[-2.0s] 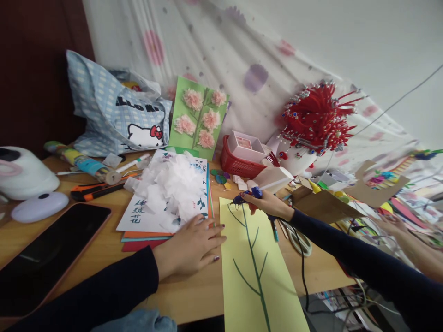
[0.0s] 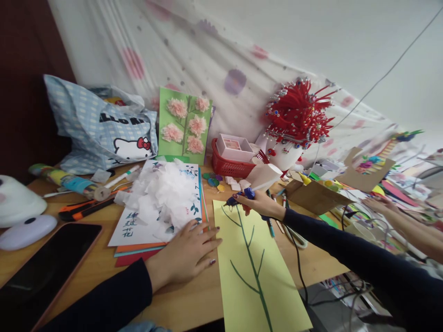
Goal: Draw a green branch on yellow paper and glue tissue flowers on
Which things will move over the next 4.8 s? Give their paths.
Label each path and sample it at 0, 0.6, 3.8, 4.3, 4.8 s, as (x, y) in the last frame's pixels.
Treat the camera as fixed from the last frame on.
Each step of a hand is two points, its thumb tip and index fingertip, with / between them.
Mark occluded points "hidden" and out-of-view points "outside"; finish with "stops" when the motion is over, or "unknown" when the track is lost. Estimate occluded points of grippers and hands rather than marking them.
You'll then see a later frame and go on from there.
blue hot glue gun: (243, 196) (247, 192) (344, 239) stops
left hand: (215, 260)/(222, 244) (213, 258)/(222, 243) (202, 258)/(222, 248) stops
right hand: (233, 196)/(246, 211) (237, 192)/(247, 210) (353, 239)/(353, 228) unknown

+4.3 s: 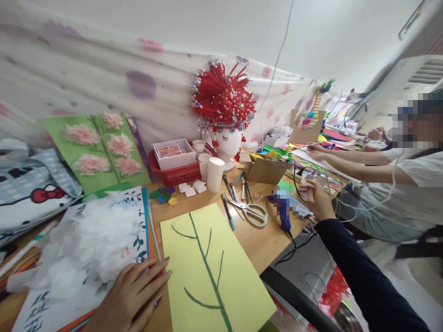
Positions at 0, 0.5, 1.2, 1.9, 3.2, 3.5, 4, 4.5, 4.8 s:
blue hot glue gun: (282, 207) (282, 207) (284, 207) (299, 195) (161, 228) (161, 229) (166, 227) stops
white hot glue stick: hidden hidden hidden (323, 206) (208, 193) (210, 195) stops
left hand: (154, 296)/(173, 273) (155, 295)/(173, 272) (153, 294)/(172, 274) (155, 288)/(177, 276) (159, 294)/(176, 275) stops

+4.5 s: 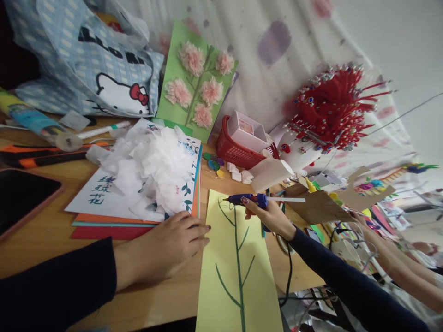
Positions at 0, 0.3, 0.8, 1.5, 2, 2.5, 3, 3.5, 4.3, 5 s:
blue hot glue gun: (249, 199) (248, 198) (244, 196) (243, 199) (246, 201) (246, 201) (245, 198) (243, 198) (251, 202) (248, 209)
white hot glue stick: (289, 199) (285, 198) (280, 195) (279, 196) (281, 199) (282, 200) (279, 197) (275, 196) (284, 200) (280, 205)
right hand: (242, 199)/(246, 213) (240, 199)/(241, 207) (236, 196)/(243, 207) (234, 200)/(235, 207) (237, 202)/(237, 209) (237, 199)/(243, 218) (237, 197)/(242, 216) (235, 195)/(240, 212) (242, 198)/(248, 218) (238, 204)/(245, 223)

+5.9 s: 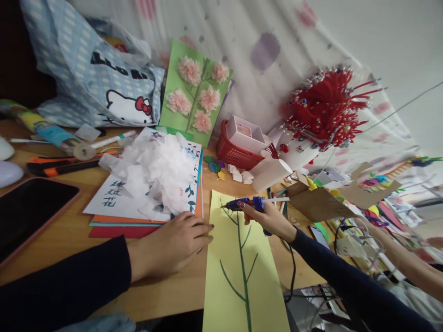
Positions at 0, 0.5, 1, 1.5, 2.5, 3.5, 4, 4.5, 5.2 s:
blue hot glue gun: (248, 204) (250, 202) (251, 199) (250, 197) (252, 206) (247, 207) (243, 201) (243, 200) (241, 193)
white hot glue stick: (279, 199) (282, 198) (283, 196) (281, 197) (286, 206) (279, 206) (274, 199) (273, 194) (267, 188)
left hand: (202, 247)/(215, 241) (201, 247)/(215, 241) (207, 261)/(217, 245) stops
right hand: (239, 203)/(247, 221) (240, 200)/(246, 216) (242, 198)/(244, 211) (242, 198)/(247, 214) (243, 203)/(246, 220) (238, 206)/(246, 224) (233, 201)/(241, 218) (234, 200)/(244, 219) (233, 191)/(241, 209)

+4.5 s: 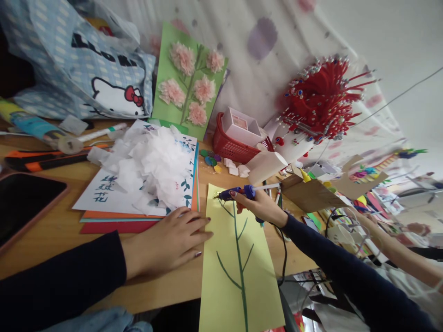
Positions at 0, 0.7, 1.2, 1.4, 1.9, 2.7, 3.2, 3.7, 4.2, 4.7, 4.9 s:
blue hot glue gun: (239, 193) (238, 186) (240, 183) (238, 186) (239, 185) (242, 182) (244, 182) (242, 184) (244, 186) (249, 193) (251, 192)
white hot glue stick: (269, 186) (263, 180) (265, 177) (263, 178) (263, 178) (265, 177) (268, 177) (266, 179) (269, 181) (276, 189) (278, 189)
right hand: (230, 193)/(240, 212) (230, 184)/(238, 201) (231, 183)/(238, 200) (231, 185)/(239, 201) (231, 184)/(239, 201) (233, 181)/(240, 199) (235, 180)/(240, 198) (235, 183)/(242, 201) (237, 186)/(243, 202) (241, 193)/(247, 210) (242, 191)/(247, 209)

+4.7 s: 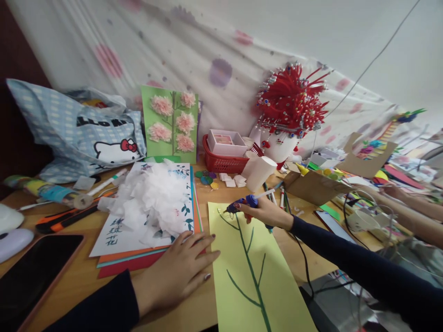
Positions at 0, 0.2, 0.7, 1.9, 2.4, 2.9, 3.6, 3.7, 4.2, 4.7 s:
blue hot glue gun: (244, 203) (246, 201) (243, 202) (240, 208) (237, 205) (237, 203) (234, 202) (235, 202) (236, 204) (236, 205)
white hot glue stick: (267, 193) (269, 192) (263, 193) (263, 197) (258, 193) stops
right hand: (235, 205)/(247, 220) (236, 203)/(247, 219) (235, 204)/(246, 219) (231, 208)/(244, 224) (228, 207)/(243, 223) (226, 206)/(239, 222) (224, 204)/(235, 220) (224, 204)/(235, 219) (227, 206)/(240, 223) (228, 206)/(242, 224)

